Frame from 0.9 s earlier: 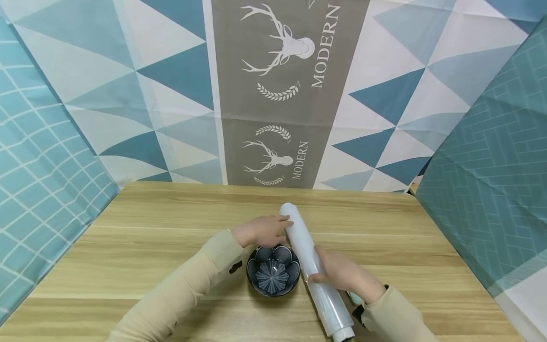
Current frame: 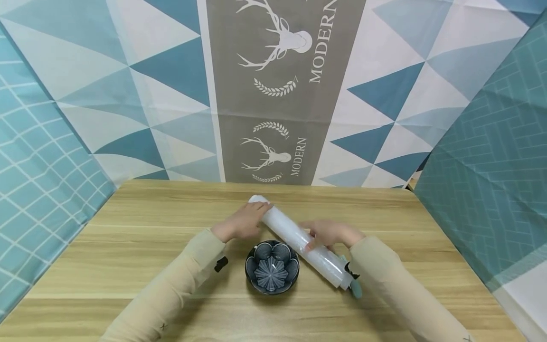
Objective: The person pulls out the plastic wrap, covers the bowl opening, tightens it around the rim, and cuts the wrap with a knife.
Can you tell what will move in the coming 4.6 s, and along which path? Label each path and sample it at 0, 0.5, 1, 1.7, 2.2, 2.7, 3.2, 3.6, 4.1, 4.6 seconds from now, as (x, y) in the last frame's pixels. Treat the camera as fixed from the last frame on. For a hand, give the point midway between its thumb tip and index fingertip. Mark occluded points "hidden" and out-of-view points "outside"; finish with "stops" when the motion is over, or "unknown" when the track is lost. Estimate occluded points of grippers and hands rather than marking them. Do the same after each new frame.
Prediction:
roll of plastic wrap: (299, 240) (289, 230) (283, 225) (277, 224) (276, 221) (276, 219) (276, 219) (276, 219) (275, 221) (275, 226)
left hand: (259, 217) (250, 217) (243, 218) (240, 222) (238, 224) (241, 217) (243, 212) (242, 213) stops
right hand: (297, 239) (290, 228) (286, 224) (284, 221) (284, 216) (297, 218) (300, 216) (301, 216) (301, 218) (303, 221)

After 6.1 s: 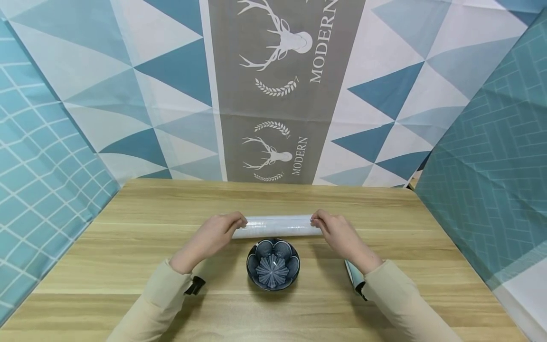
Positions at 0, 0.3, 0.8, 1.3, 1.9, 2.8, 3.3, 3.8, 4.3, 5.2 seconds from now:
left hand: (238, 225) (235, 225) (235, 226) (233, 228) (231, 229) (227, 247) (221, 268) (219, 288) (218, 300) (222, 304)
right hand: (308, 223) (309, 224) (312, 224) (315, 227) (318, 229) (324, 246) (321, 275) (319, 295) (314, 310) (310, 309)

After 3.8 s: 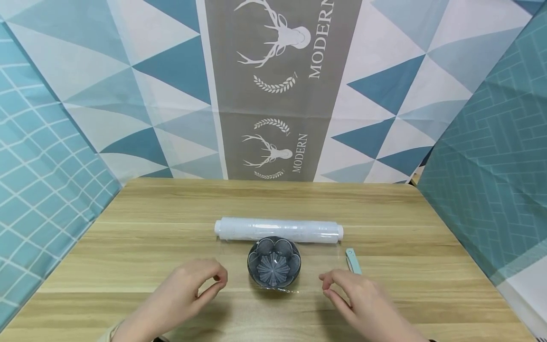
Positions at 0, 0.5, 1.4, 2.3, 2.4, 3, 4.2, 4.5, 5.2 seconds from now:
left hand: (219, 286) (218, 297) (223, 301) (234, 274) (236, 271) (240, 265) (241, 270) (241, 269) (249, 269)
right hand: (319, 292) (315, 308) (311, 306) (304, 273) (303, 269) (298, 262) (299, 269) (299, 269) (300, 264)

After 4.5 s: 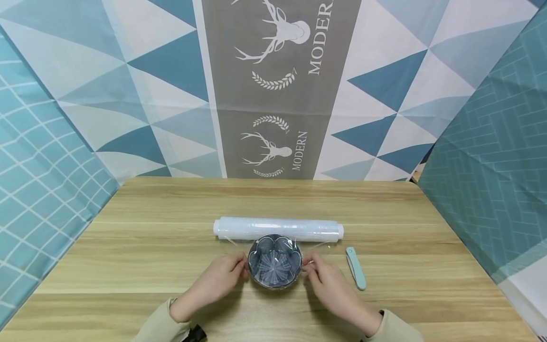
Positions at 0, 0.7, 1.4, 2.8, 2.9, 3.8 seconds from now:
roll of plastic wrap: (279, 229) (279, 229) (279, 229) (280, 228) (281, 229) (291, 234)
left hand: (240, 269) (248, 269) (253, 277) (257, 274) (257, 273) (251, 270)
right hand: (299, 268) (300, 264) (302, 225) (293, 228) (295, 229) (303, 239)

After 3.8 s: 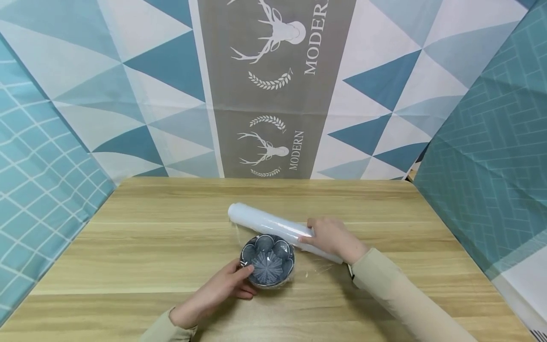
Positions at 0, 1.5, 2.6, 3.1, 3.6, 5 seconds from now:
roll of plastic wrap: (288, 233) (302, 248) (308, 258) (309, 263) stops
dark patterned bowl: (267, 261) (261, 259) (260, 253) stops
left hand: (248, 269) (237, 255) (237, 242) (239, 238) (240, 236) (236, 223)
right hand: (300, 237) (304, 254) (309, 266) (309, 273) (311, 274) (343, 262)

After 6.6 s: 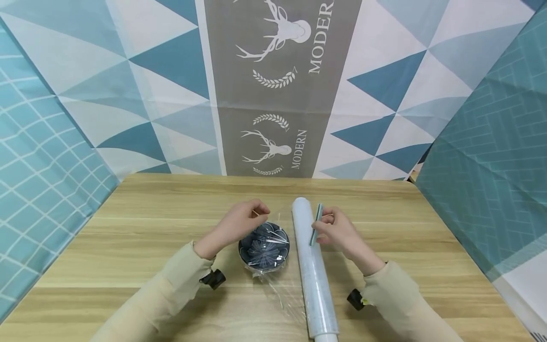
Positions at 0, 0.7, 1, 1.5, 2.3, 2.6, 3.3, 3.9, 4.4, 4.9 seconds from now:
mint green folding knife: (316, 225) (296, 222) (297, 223) (303, 224) (307, 228) (306, 231) (313, 210) (306, 210) (300, 216) (294, 214)
left hand: (264, 217) (286, 231) (286, 233) (283, 231) (271, 211) (274, 210) (277, 198) (277, 216) (275, 214) (279, 217)
right hand: (313, 220) (296, 215) (295, 214) (299, 215) (300, 228) (300, 232) (310, 212) (302, 211) (297, 221) (294, 221)

